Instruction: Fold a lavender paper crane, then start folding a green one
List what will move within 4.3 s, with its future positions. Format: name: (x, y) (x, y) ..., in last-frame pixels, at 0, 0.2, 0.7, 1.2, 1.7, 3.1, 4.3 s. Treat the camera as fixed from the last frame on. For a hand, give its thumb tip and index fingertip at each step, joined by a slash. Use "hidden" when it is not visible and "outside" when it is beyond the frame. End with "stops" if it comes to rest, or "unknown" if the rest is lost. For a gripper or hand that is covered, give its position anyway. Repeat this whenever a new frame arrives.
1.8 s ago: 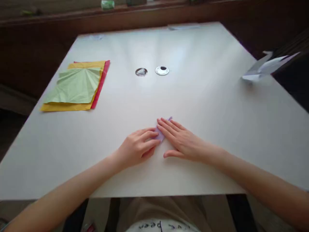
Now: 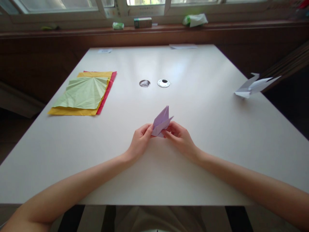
lavender paper crane: (161, 122) (165, 123) (160, 127) (161, 125) (164, 125) (160, 132) (160, 132)
left hand: (154, 125)/(160, 129) (159, 131)/(162, 129) (161, 134)/(160, 132) (160, 134)/(159, 133) (158, 132)/(158, 126) stops
right hand: (163, 131)/(161, 130) (166, 130)/(166, 130) (167, 134)/(168, 128) (170, 133)/(168, 128) (169, 131)/(167, 131) stops

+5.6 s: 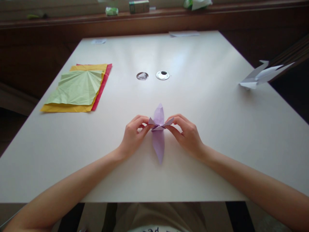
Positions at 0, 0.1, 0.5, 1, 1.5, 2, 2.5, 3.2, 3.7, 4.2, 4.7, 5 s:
lavender paper crane: (158, 128) (159, 128) (160, 126) (159, 127) (159, 125) (158, 126) (159, 127) (160, 126) (160, 126) (164, 124) (164, 126) (159, 120)
left hand: (153, 124)/(154, 126) (152, 124)/(154, 125) (151, 124)/(152, 124) (152, 123)/(153, 123) (151, 123)/(152, 124) (151, 123)/(151, 124) (152, 124)/(152, 126) (154, 124)/(153, 128) (153, 123)/(152, 125) (158, 132)/(153, 118) (161, 136)/(160, 118) (155, 126)/(148, 121)
right hand: (167, 125)/(166, 127) (168, 124)/(167, 126) (170, 124)/(168, 125) (168, 125)/(167, 126) (167, 125)/(168, 122) (167, 124)/(171, 125) (168, 125)/(170, 127) (166, 126)/(170, 130) (170, 125)/(169, 126) (174, 123)/(175, 123) (170, 128)/(170, 128) (172, 124)/(171, 128)

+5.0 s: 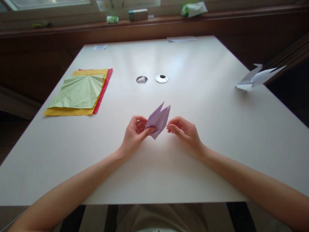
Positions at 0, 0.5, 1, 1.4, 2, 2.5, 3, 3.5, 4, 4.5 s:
lavender paper crane: (158, 121) (165, 125) (164, 123) (161, 138) (161, 127) (156, 133) (155, 140) (156, 139) (157, 139) (156, 136)
left hand: (154, 127)/(147, 122) (160, 137)/(158, 131) (158, 135)/(159, 130) (153, 133)/(159, 132) (156, 136)/(152, 125) (159, 136)/(160, 136) (150, 127)/(154, 136) (156, 130)/(153, 133) (161, 140)/(159, 137) (165, 144)/(171, 131)
right hand: (169, 125)/(168, 128) (161, 139)/(161, 136) (162, 138)/(163, 132) (168, 133)/(163, 135) (168, 133)/(170, 126) (162, 138)/(164, 141) (163, 143)/(162, 145) (161, 142)/(162, 142) (159, 147)/(163, 149) (160, 146)/(161, 148)

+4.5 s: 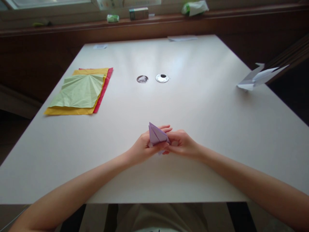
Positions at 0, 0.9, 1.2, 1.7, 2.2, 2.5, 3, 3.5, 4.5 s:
lavender paper crane: (157, 137) (156, 141) (156, 136) (156, 135) (165, 124) (161, 126) (160, 127) stops
left hand: (167, 144)/(172, 131) (152, 126)/(159, 127) (162, 137)/(170, 132) (154, 126)/(169, 134) (159, 131)/(161, 121) (156, 128)/(152, 126) (156, 129)/(151, 127) (158, 131)/(155, 129) (156, 130)/(157, 131)
right hand: (161, 147)/(162, 149) (160, 151)/(168, 151) (160, 144)/(158, 142) (164, 138)/(164, 142) (167, 133)/(171, 138) (162, 139)/(167, 137) (163, 138)/(163, 135) (162, 139)/(166, 129) (166, 131)/(165, 132)

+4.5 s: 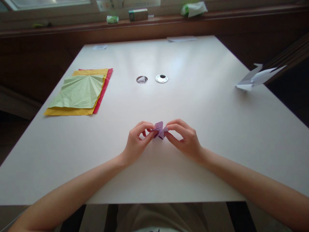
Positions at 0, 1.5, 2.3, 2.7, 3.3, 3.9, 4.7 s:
left hand: (156, 131)/(157, 132) (155, 129)/(155, 131) (151, 126)/(151, 125) (153, 130)/(155, 129) (154, 131)/(153, 126) (154, 128)/(150, 126) (153, 129)/(149, 126)
right hand: (166, 132)/(165, 133) (165, 130)/(166, 133) (168, 129)/(167, 129) (169, 131)/(166, 130) (167, 131)/(164, 133) (166, 127)/(167, 129) (169, 126)/(169, 125)

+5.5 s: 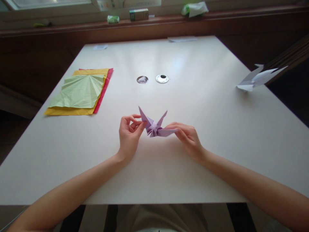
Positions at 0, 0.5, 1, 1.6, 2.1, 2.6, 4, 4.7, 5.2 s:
left hand: (146, 123)/(138, 122) (149, 128)/(152, 128) (143, 127)/(146, 126) (155, 132)/(155, 132) (154, 132)/(154, 135) (154, 130)/(155, 129) (153, 131)/(154, 130) (154, 130)/(156, 131) (151, 126)/(149, 120)
right hand: (173, 128)/(163, 134) (165, 134)/(162, 134) (167, 133)/(163, 135) (166, 131)/(165, 134) (166, 131)/(165, 133) (165, 129)/(164, 130) (167, 129)/(165, 130) (168, 129)/(166, 130) (169, 127)/(167, 127)

